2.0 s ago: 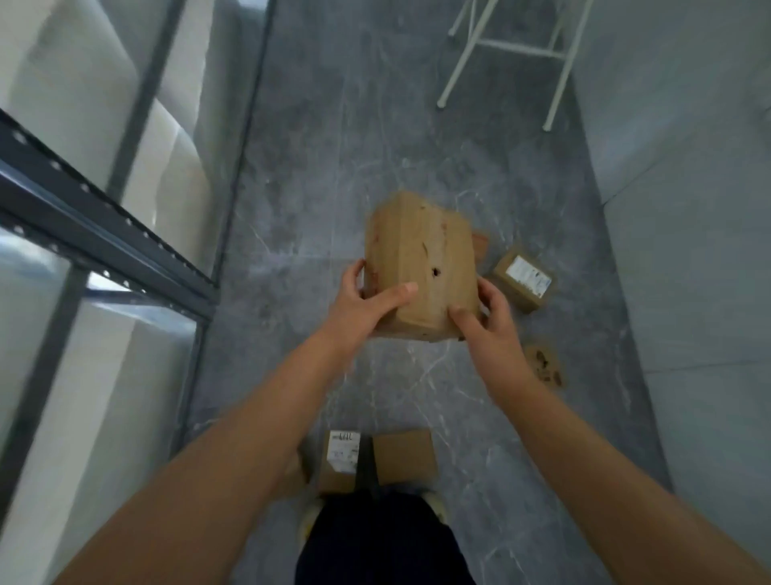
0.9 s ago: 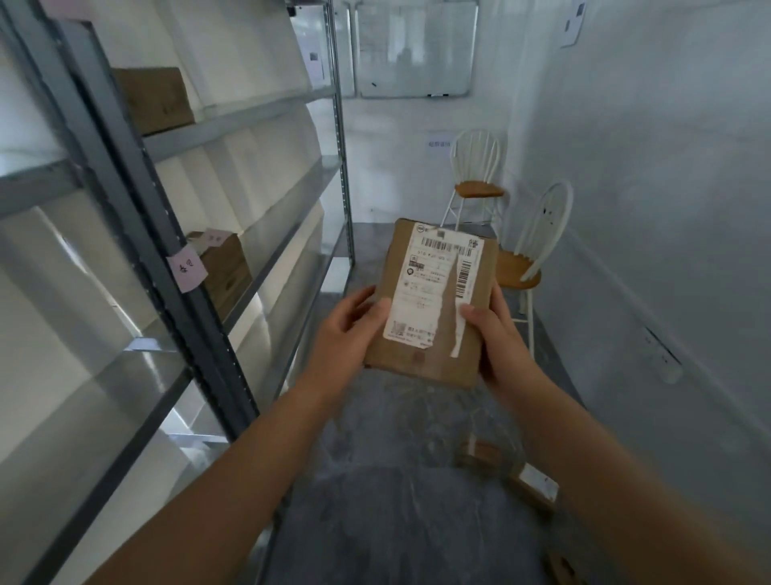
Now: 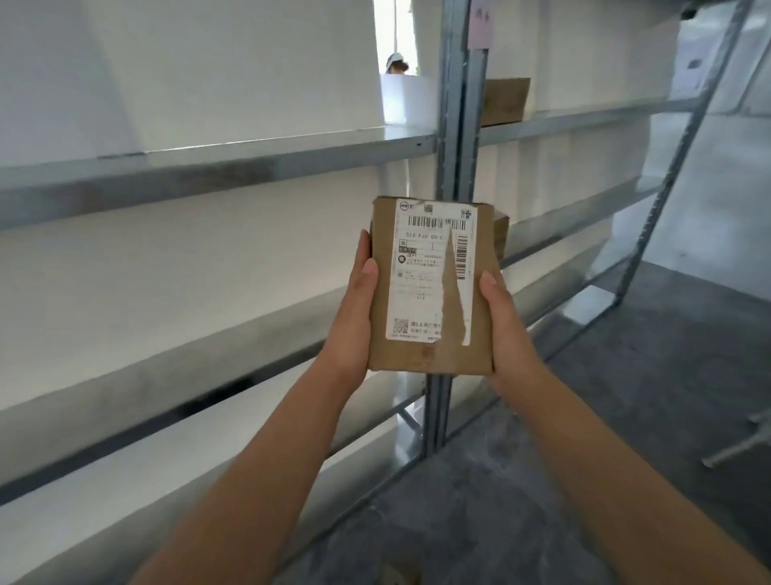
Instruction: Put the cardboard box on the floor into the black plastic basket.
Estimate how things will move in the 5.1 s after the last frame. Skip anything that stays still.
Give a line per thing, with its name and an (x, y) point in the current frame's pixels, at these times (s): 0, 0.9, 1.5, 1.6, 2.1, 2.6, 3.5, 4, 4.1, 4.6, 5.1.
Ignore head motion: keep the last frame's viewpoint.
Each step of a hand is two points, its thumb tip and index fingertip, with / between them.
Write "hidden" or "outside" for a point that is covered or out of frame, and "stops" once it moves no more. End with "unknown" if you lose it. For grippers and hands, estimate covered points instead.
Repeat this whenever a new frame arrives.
cardboard box with torn white label: (431, 286) outside hidden hidden hidden hidden outside outside outside outside outside
left hand: (378, 258)/(383, 231) outside unknown
right hand: (474, 273)/(463, 249) outside unknown

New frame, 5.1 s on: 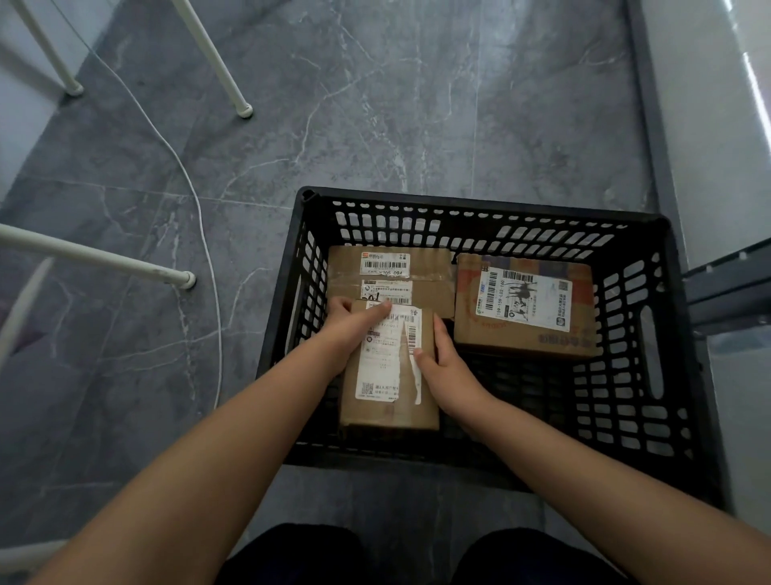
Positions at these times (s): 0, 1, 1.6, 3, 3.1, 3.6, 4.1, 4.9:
cardboard box with torn white label: (390, 365) (379, 379) (362, 375) (365, 373) (365, 373) (365, 373) hidden hidden
left hand: (391, 304)/(357, 302) (377, 392)/(352, 348) (356, 369)/(329, 339) outside unknown
right hand: (413, 344)/(429, 304) (379, 398)/(415, 358) (361, 392)/(373, 358) outside unknown

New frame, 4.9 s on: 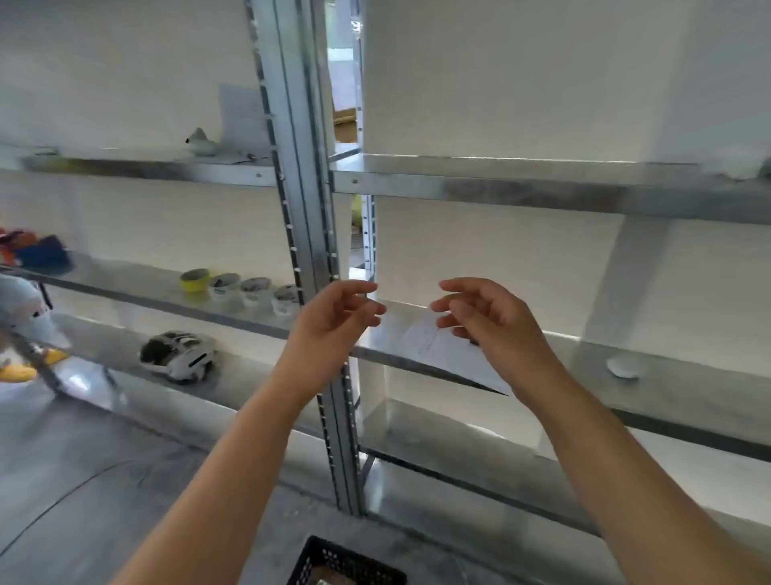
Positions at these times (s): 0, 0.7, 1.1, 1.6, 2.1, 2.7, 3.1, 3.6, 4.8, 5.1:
left hand: (371, 305)/(379, 287) outside outside unknown
right hand: (451, 300)/(437, 284) outside unknown

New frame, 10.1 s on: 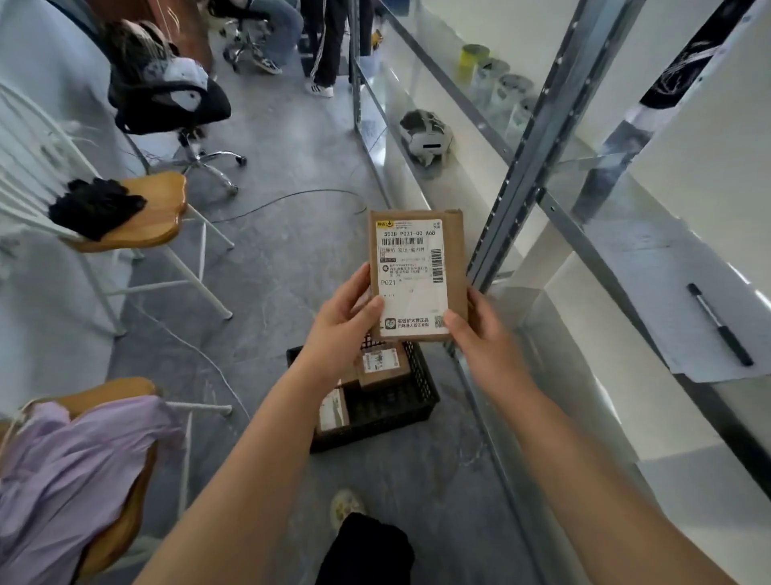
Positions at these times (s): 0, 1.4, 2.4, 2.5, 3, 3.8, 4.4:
cardboard box with yellow-logo label: (417, 275) (378, 386) (384, 385) (383, 390) (385, 400) stops
left hand: (381, 303)/(373, 262) (372, 394)/(358, 380) (378, 389)/(367, 399) (375, 394)/(368, 407) (374, 417)/(374, 419) (364, 307)/(364, 302) (381, 146)/(383, 132)
right hand: (441, 310)/(452, 276) (388, 397)/(392, 390) (397, 380)/(383, 368) (392, 384)/(380, 376) (394, 393)/(401, 387) (378, 311)/(377, 303) (410, 149)/(409, 131)

